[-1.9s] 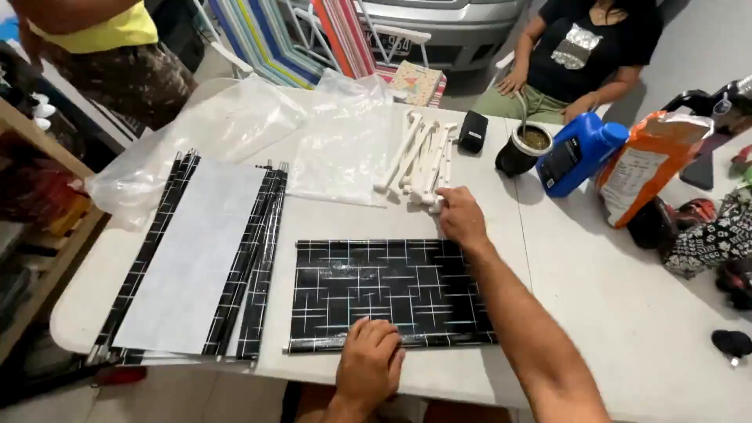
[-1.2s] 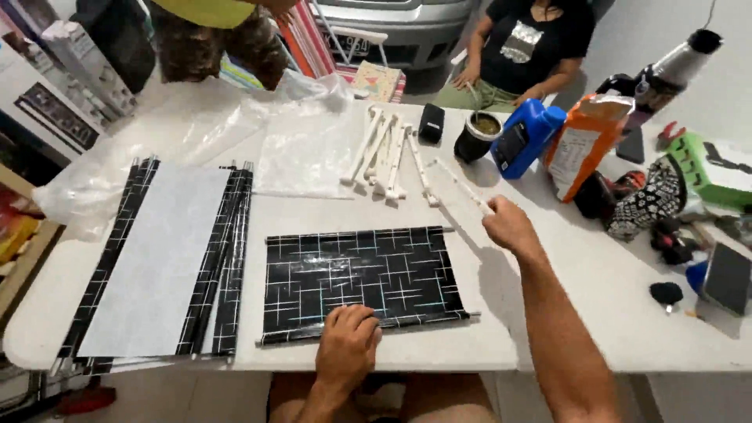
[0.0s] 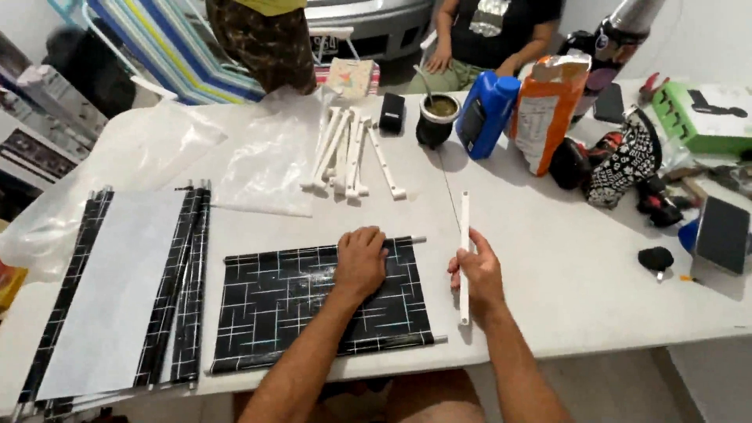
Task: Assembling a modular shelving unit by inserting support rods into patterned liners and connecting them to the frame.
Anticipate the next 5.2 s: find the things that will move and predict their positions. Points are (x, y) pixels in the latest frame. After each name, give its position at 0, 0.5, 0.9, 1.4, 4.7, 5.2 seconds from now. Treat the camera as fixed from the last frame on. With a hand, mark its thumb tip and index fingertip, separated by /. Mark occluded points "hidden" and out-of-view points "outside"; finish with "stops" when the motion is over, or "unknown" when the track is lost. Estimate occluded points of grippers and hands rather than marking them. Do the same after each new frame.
white plastic side bracket: (464, 258) (453, 288) (452, 293) (442, 303) stops
left hand: (386, 251)/(385, 237) (386, 246)/(387, 239) (387, 245)/(389, 242) (390, 244)/(391, 246) (356, 399)/(366, 386) (411, 354)/(415, 347)
right hand: (463, 253)/(466, 231) (448, 269)/(448, 239) (447, 274)/(442, 243) (440, 282)/(438, 240) unknown

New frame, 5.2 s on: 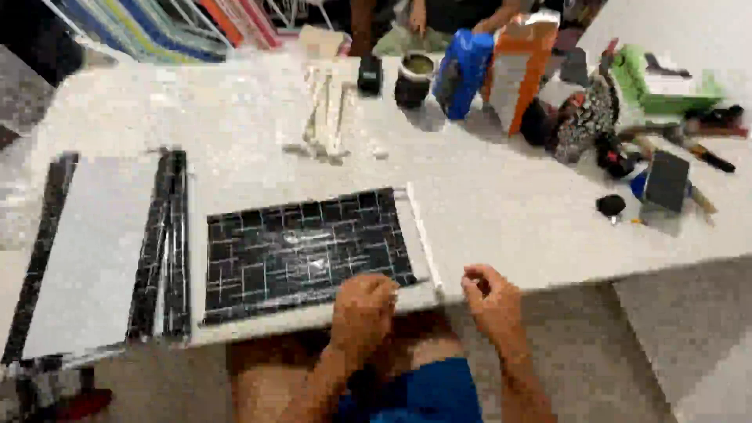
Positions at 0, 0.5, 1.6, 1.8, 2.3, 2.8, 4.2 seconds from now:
black patterned shelf liner with rods: (305, 253) (303, 260) (296, 269) (298, 261) (298, 266) (308, 260) (390, 167)
white plastic side bracket: (424, 241) (420, 242) (412, 241) (412, 240) (412, 240) (426, 253) (373, 261)
left hand: (394, 298)/(398, 291) (404, 288)/(404, 289) (413, 284)/(413, 279) (419, 285)/(415, 282) (421, 290)/(415, 286) (410, 287)/(419, 281) (321, 245)/(322, 239)
right hand: (463, 283)/(460, 274) (438, 274)/(435, 263) (434, 258)/(430, 244) (432, 259)/(427, 246) (429, 266)/(427, 252) (424, 264)/(415, 266) (423, 229)/(429, 228)

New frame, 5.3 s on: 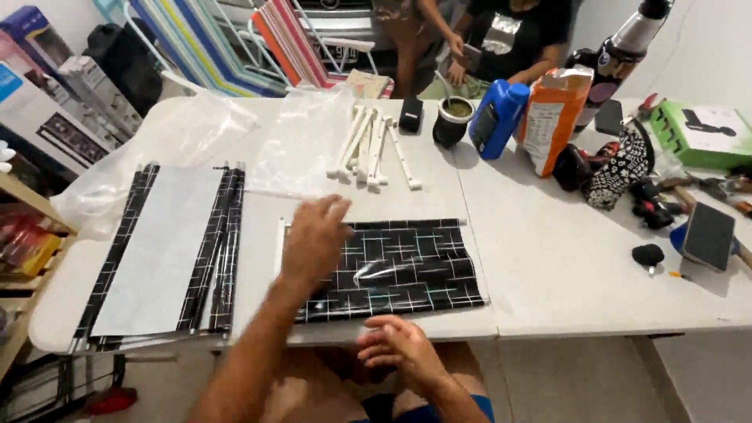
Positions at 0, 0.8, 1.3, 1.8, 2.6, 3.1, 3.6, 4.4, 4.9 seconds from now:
black patterned shelf liner with rods: (388, 269) (388, 269) (376, 269) (360, 255) (358, 256) (357, 254) (349, 256) (356, 260) (355, 266)
white plastic side bracket: (278, 276) (278, 276) (278, 276) (257, 249) stops
white plastic side bracket: (401, 154) (401, 154) (401, 154) (416, 176) (446, 192) (548, 272) (474, 269) (471, 257) (472, 264)
left hand: (347, 235)/(353, 209) (417, 389)/(425, 341) (331, 315)/(319, 296) (311, 292)/(317, 279) (387, 340)/(390, 331) (411, 301)/(414, 290) (427, 223)/(429, 218) (441, 213)/(443, 222) (438, 217)/(443, 227)
right hand: (383, 321)/(369, 318) (366, 274)/(352, 263) (398, 193)/(406, 173) (447, 207)/(453, 195) (478, 213)/(482, 209) (547, 208)/(560, 192) (467, 223)/(465, 216) (472, 221)/(468, 209) (468, 226)/(469, 217)

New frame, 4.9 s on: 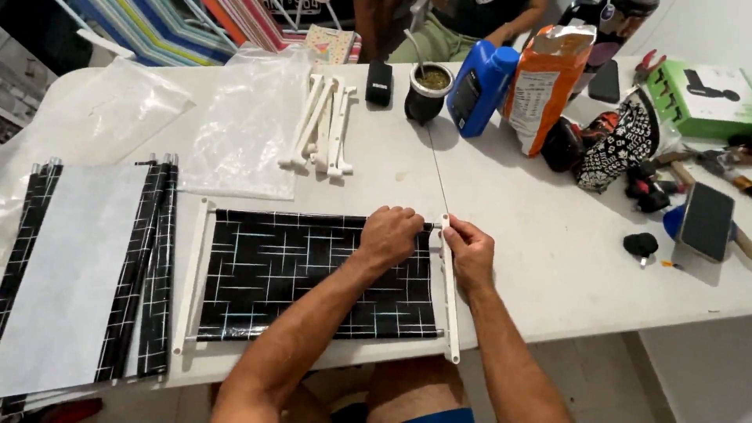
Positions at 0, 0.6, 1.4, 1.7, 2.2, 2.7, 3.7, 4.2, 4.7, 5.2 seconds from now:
black patterned shelf liner with rods: (320, 276) (321, 265) (316, 268) (316, 275) (317, 281) (313, 283) (317, 285) (325, 289) (342, 282) (372, 282)
white plastic side bracket: (192, 276) (192, 276) (192, 276) (192, 276) (192, 276) (192, 276) (192, 276) (192, 276) (216, 278) (208, 291)
white plastic side bracket: (450, 288) (441, 275) (444, 269) (443, 272) (444, 270) (442, 267) (445, 273) (450, 277) (456, 278) (526, 271)
left hand: (412, 221)/(418, 230) (425, 297)/(423, 293) (436, 317)/(436, 317) (447, 325)/(440, 321) (449, 320)/(442, 317) (451, 321)/(442, 316) (451, 321)/(447, 320) (451, 329)/(455, 329) (231, 322)/(198, 304) (195, 318)/(225, 327)
right hand: (446, 229)/(447, 217) (443, 258)/(459, 243) (454, 297)/(464, 299) (454, 294)/(470, 299) (458, 292)/(475, 301) (456, 291)/(471, 300) (458, 297)/(483, 304) (457, 302)/(473, 308) (457, 309)/(465, 284) (533, 298)/(508, 281)

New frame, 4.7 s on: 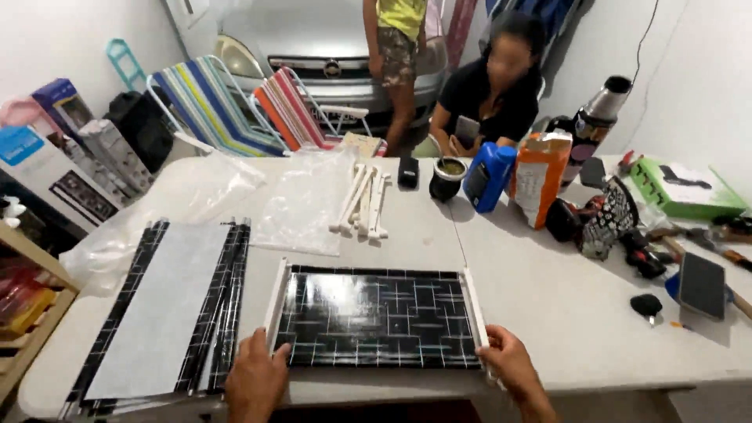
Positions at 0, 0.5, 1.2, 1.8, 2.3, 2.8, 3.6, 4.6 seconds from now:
black patterned shelf liner with rods: (378, 318) (405, 316) (403, 329) (405, 361) (401, 372) (409, 369) (393, 248) (445, 310)
white plastic side bracket: (275, 309) (268, 318) (267, 321) (250, 355) (241, 389) (251, 373) (322, 156) (334, 304)
white plastic side bracket: (477, 321) (537, 312) (541, 325) (557, 362) (555, 358) (563, 366) (478, 383) (544, 320)
left hand: (285, 345)/(259, 330) (262, 334)/(281, 347) (267, 349)/(283, 352) (225, 324)/(236, 289) (206, 326)/(243, 311) (211, 354)/(242, 330) (361, 356)/(368, 334) outside
right hand: (479, 350)/(485, 330) (546, 336)/(523, 325) (541, 350)/(527, 340) (613, 300)/(564, 264) (598, 299)/(585, 309) (605, 313)/(592, 324) (556, 311)/(535, 332) (548, 332)/(548, 323)

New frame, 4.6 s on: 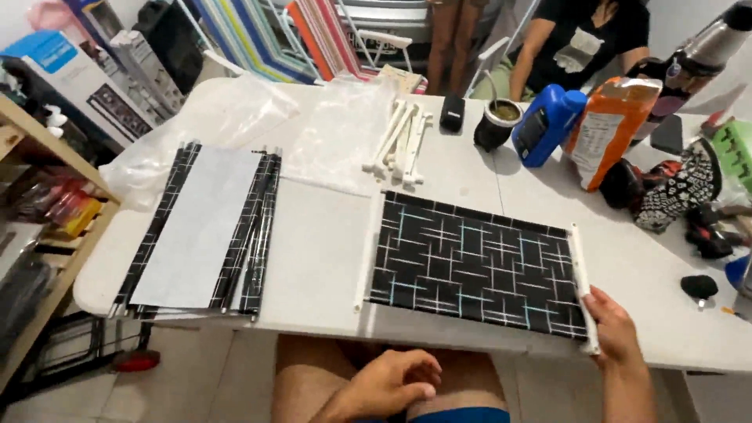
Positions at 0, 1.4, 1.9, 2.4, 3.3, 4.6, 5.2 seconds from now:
black patterned shelf liner with rods: (476, 266) (383, 247) (372, 247) (382, 248) (380, 271) (472, 245) (472, 245)
white plastic side bracket: (370, 249) (371, 226) (355, 221) (355, 223) (338, 215) stops
white plastic side bracket: (583, 288) (497, 257) (479, 254) (487, 248) (485, 254) (492, 244) (492, 244)
black patterned shelf liner with rods: (197, 227) hidden hidden hidden (394, 233) (372, 236) (372, 236)
white plastic side bracket: (414, 147) (414, 147) (414, 147) (414, 147) (414, 147) (415, 134) (425, 189)
right hand: (586, 300)/(586, 291) (489, 287)/(498, 249) (463, 288)/(473, 250) (483, 283)/(489, 247) (464, 285)/(499, 246) (506, 295)/(510, 290) (502, 294)/(501, 287)

